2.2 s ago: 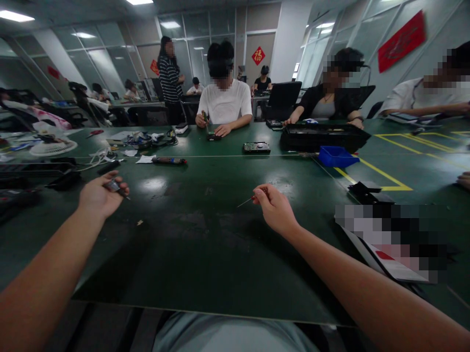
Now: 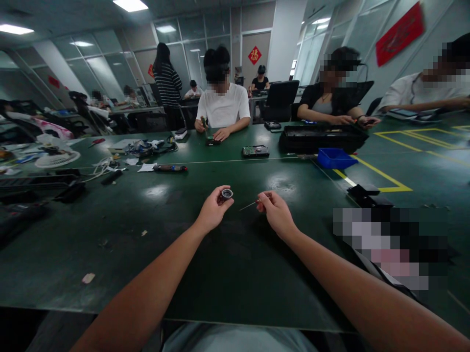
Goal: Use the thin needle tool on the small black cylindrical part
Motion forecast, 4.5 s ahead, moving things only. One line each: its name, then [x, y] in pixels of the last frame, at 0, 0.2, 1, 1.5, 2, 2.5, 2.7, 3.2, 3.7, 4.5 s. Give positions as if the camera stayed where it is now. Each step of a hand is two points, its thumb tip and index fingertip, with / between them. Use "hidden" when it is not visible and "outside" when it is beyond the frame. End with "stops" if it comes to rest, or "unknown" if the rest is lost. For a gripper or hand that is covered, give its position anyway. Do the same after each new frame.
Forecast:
black cylindrical part with silver rim: [225, 196] [224, 196] [226, 201] [230, 206] [231, 207] [230, 207] [230, 208] [230, 206] [232, 208] [232, 209]
left hand: [233, 200]/[230, 188] [233, 200]/[231, 189] [233, 208]/[235, 195] [236, 212]/[238, 199] [236, 214]/[239, 200] [235, 213]/[238, 201] [236, 214]/[239, 202] [235, 213]/[237, 200] [237, 214]/[242, 202] [238, 215]/[240, 202]
right hand: [260, 193]/[257, 198] [259, 193]/[257, 199] [261, 196]/[257, 195] [262, 195]/[259, 194] [259, 194]/[260, 199] [254, 204]/[253, 200] [255, 198]/[255, 204] [258, 200]/[255, 196] [265, 188]/[262, 197] [257, 197]/[257, 203]

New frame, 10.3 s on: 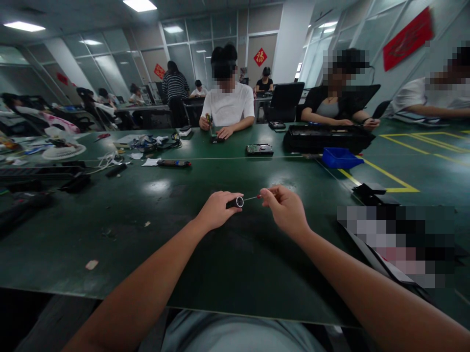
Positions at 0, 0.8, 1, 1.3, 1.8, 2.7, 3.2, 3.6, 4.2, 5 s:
black cylindrical part with silver rim: [236, 202] [239, 200] [239, 203] [237, 203] [235, 202] [236, 201] [237, 202] [236, 203] [235, 204] [222, 188]
left hand: [241, 209]/[244, 196] [242, 206]/[247, 194] [241, 209]/[246, 197] [241, 209]/[245, 197] [240, 207]/[244, 196] [241, 207]/[244, 195] [241, 208]/[246, 196] [240, 208]/[244, 197] [239, 210]/[243, 198] [230, 183]/[230, 186]
right hand: [262, 190]/[261, 196] [272, 182]/[269, 190] [273, 182]/[271, 189] [268, 185]/[265, 190] [265, 188]/[262, 192] stops

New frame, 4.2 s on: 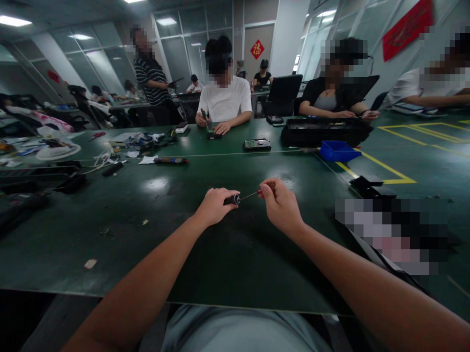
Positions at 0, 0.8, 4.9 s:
black cylindrical part with silver rim: [233, 199] [219, 184] hidden
left hand: [237, 206]/[240, 194] [226, 179]/[227, 182] unknown

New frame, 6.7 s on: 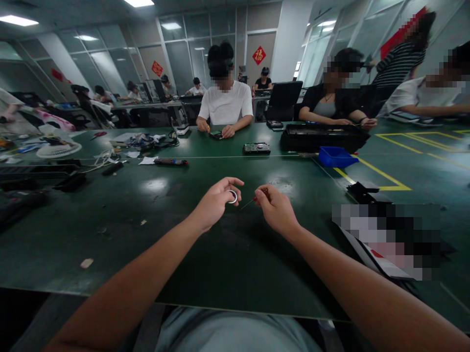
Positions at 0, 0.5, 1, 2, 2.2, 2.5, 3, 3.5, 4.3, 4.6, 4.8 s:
left hand: [235, 197]/[243, 186] [233, 204]/[239, 196] stops
right hand: [257, 191]/[255, 195] [254, 192]/[253, 197] [258, 190]/[255, 187] [251, 194]/[258, 202] [250, 196]/[254, 197] [251, 199]/[247, 199] [254, 197]/[247, 194] [257, 189]/[255, 191] [262, 186]/[259, 189] [254, 188]/[259, 199] [254, 193]/[253, 195]

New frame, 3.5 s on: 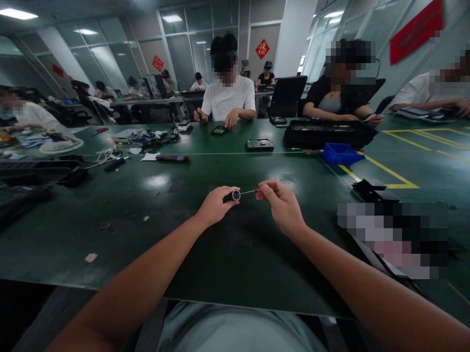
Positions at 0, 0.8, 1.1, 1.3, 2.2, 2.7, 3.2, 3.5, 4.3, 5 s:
right hand: [261, 185]/[259, 188] [266, 183]/[263, 186] [258, 185]/[262, 195] [258, 189]/[257, 191] [262, 185]/[259, 188] [270, 178]/[265, 187] [261, 182]/[259, 193] [259, 189]/[257, 188] [269, 179]/[266, 188] [264, 184]/[261, 187]

